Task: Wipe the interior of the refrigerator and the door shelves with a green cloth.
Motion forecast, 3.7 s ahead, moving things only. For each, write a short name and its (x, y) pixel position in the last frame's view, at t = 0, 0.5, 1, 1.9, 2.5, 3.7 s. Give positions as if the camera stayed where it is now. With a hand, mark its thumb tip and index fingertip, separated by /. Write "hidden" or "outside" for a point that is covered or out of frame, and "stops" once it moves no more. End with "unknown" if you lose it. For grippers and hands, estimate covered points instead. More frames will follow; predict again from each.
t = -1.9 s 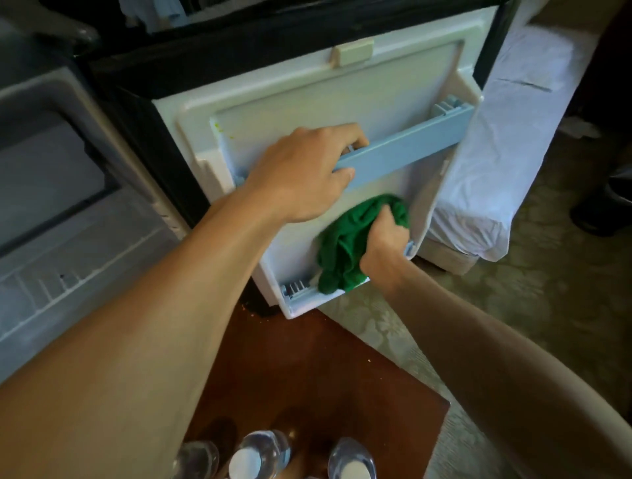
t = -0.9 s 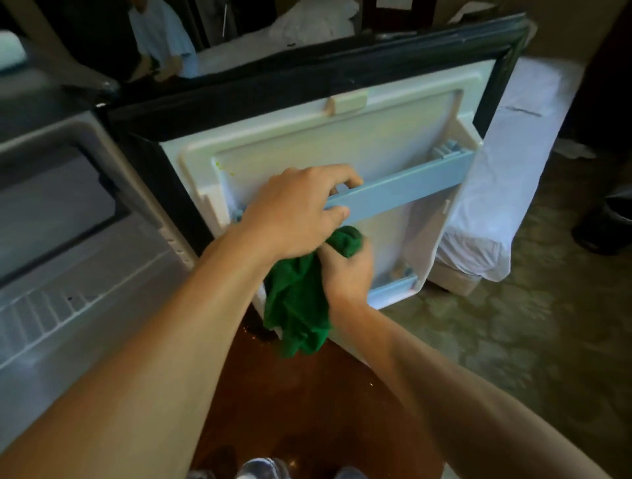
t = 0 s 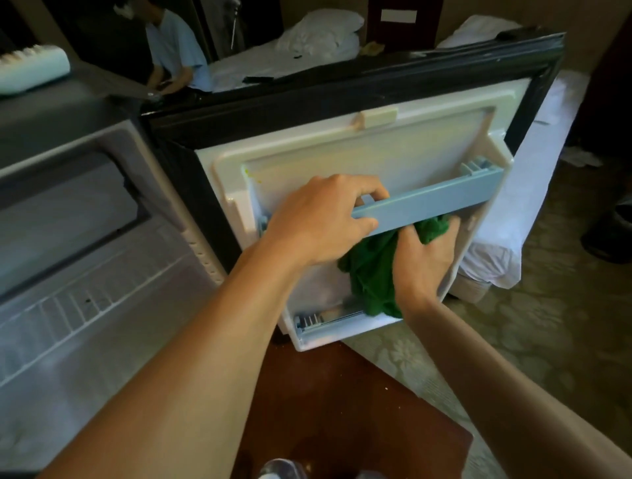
green cloth: (380, 267) (333, 273) (395, 259) (346, 291) (344, 309) (91, 276)
refrigerator door: (370, 205) (369, 200) (357, 193) (358, 189) (370, 202) (325, 239)
left hand: (379, 219)/(390, 197) (375, 215)/(388, 197) (372, 215)/(382, 188) (371, 205)/(382, 187) (365, 210)/(381, 177) outside
right hand: (407, 222)/(426, 218) (335, 237)/(362, 224) (422, 226)/(444, 225) (375, 263)/(388, 268) (342, 284)/(356, 275) (28, 242)/(72, 214)

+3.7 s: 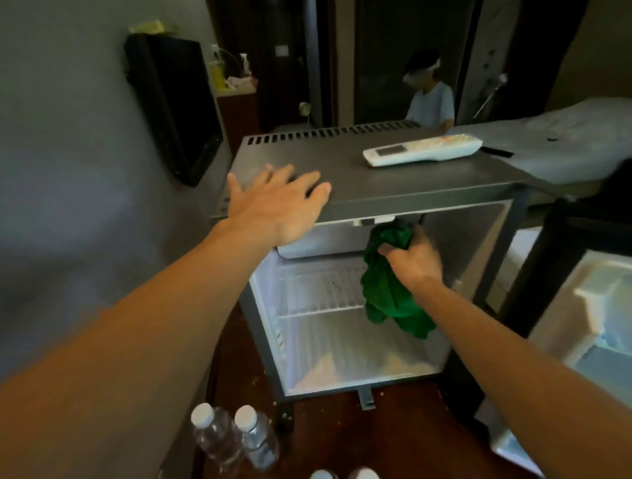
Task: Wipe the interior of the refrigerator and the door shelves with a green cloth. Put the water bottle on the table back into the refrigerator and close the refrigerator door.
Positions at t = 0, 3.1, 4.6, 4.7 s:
green cloth: (390, 281) (428, 332) outside outside
clear water bottle with white cap: (322, 475) (322, 475) (312, 381) (311, 332)
clear water bottle with white cap: (364, 474) (364, 474) (357, 391) (354, 338)
left hand: (327, 180)/(319, 168) (388, 281)/(365, 280) (333, 360)/(313, 360) (331, 309)/(308, 307)
right hand: (377, 244)/(397, 235) (396, 326)/(409, 306) (342, 360)/(355, 343) (341, 301)/(360, 293)

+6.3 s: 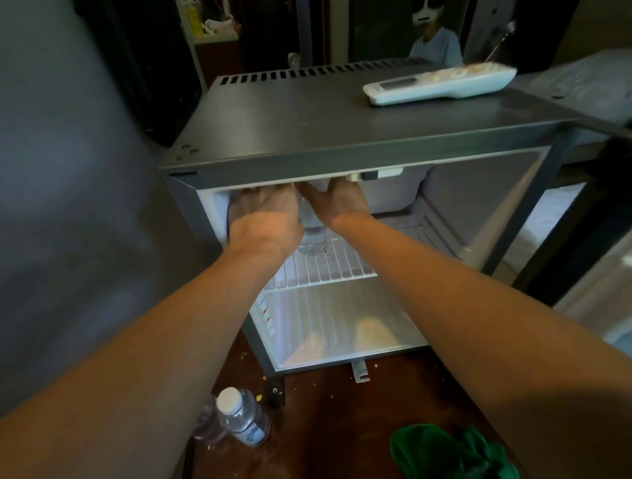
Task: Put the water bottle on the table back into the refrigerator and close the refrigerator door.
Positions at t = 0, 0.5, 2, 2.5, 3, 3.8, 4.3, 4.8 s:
clear water bottle with white cap: (281, 227) (269, 209) stops
clear water bottle with white cap: (312, 217) (305, 199) stops
clear water bottle with white cap: outside outside (360, 291) (358, 222) (350, 209) (352, 206) (345, 193) (345, 193)
clear water bottle with white cap: outside outside (435, 292) (400, 214) (381, 202) (381, 201) (381, 195) (381, 195)
left hand: (289, 213)/(285, 184) (403, 395)/(397, 380) (384, 277)/(362, 263) (372, 175)/(341, 183) (356, 160)/(322, 165) (361, 185)/(337, 185) (357, 242)/(340, 217) (334, 404)/(320, 392)
right hand: (300, 179)/(329, 178) (366, 346)/(372, 345) (451, 268)/(463, 254) (414, 182)/(430, 175) (391, 155)/(399, 148) (365, 183)/(386, 156) (396, 227)/(419, 207) (425, 423)/(419, 400)

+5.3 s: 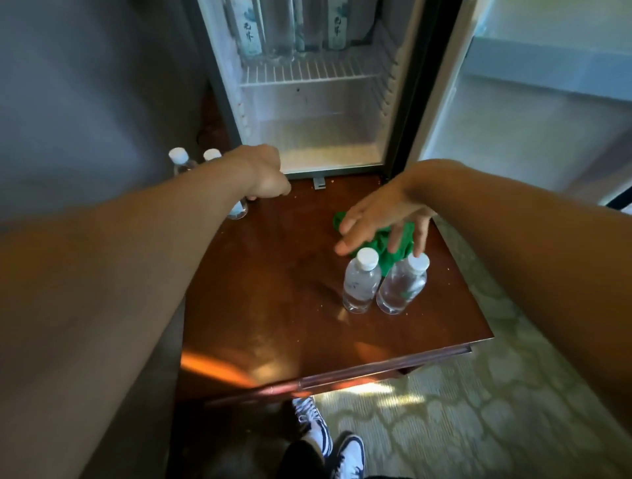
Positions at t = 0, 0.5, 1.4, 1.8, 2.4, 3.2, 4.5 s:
clear water bottle with white cap: (229, 193) (226, 191) (256, 173) (282, 44) (252, 41) (241, 18) (241, 18)
clear water bottle with white cap: (361, 281) (343, 268) (292, 156) (314, 4) (278, 23) (272, 9) (272, 9)
clear water bottle with white cap: (183, 164) (183, 164) (183, 164) (183, 164) (183, 164) (183, 164) (264, 204)
left hand: (286, 188)/(275, 179) (232, 175)/(222, 155) (256, 130)/(244, 124) outside outside (252, 5)/outside (281, 188)/(278, 186)
right hand: (340, 257)/(342, 234) (332, 254)/(338, 236) (283, 125)/(301, 119) outside outside outside/(303, 1) (353, 217)/(375, 219)

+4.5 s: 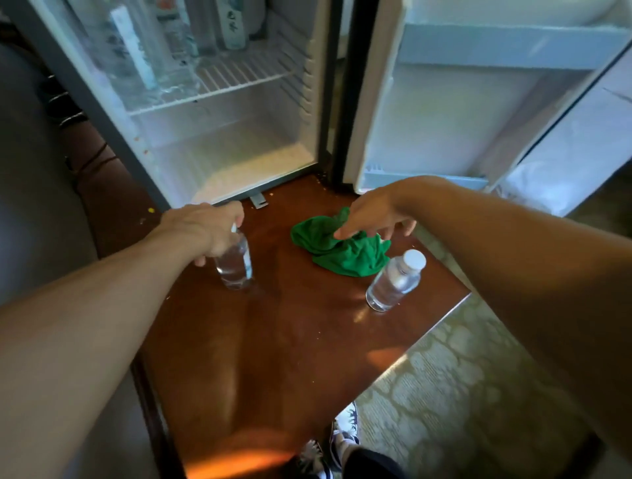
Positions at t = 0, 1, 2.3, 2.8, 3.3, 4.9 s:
refrigerator door: (479, 79) (479, 79) (479, 79) (479, 79) (479, 79) (460, 115)
clear water bottle with white cap: (233, 257) (265, 160) (201, 8) outside outside outside
clear water bottle with white cap: (395, 281) (332, 176) outside outside stops
left hand: (242, 230)/(236, 228) (278, 122)/(252, 118) outside outside (233, 8)/outside (457, 9)/outside
right hand: (337, 236)/(352, 228) (322, 142)/(329, 127) outside (236, 1)/outside (259, 22)/(270, 28) outside

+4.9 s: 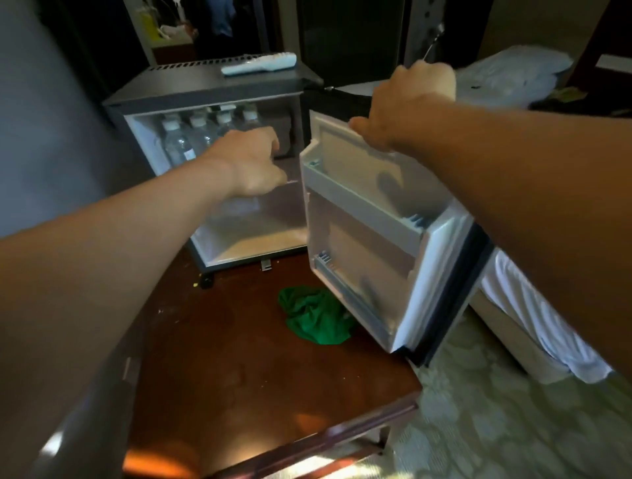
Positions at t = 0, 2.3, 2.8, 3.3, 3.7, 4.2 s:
green cloth: (316, 314) hidden hidden (221, 378) stops
refrigerator door: (390, 222) hidden hidden hidden (245, 217) (251, 196)

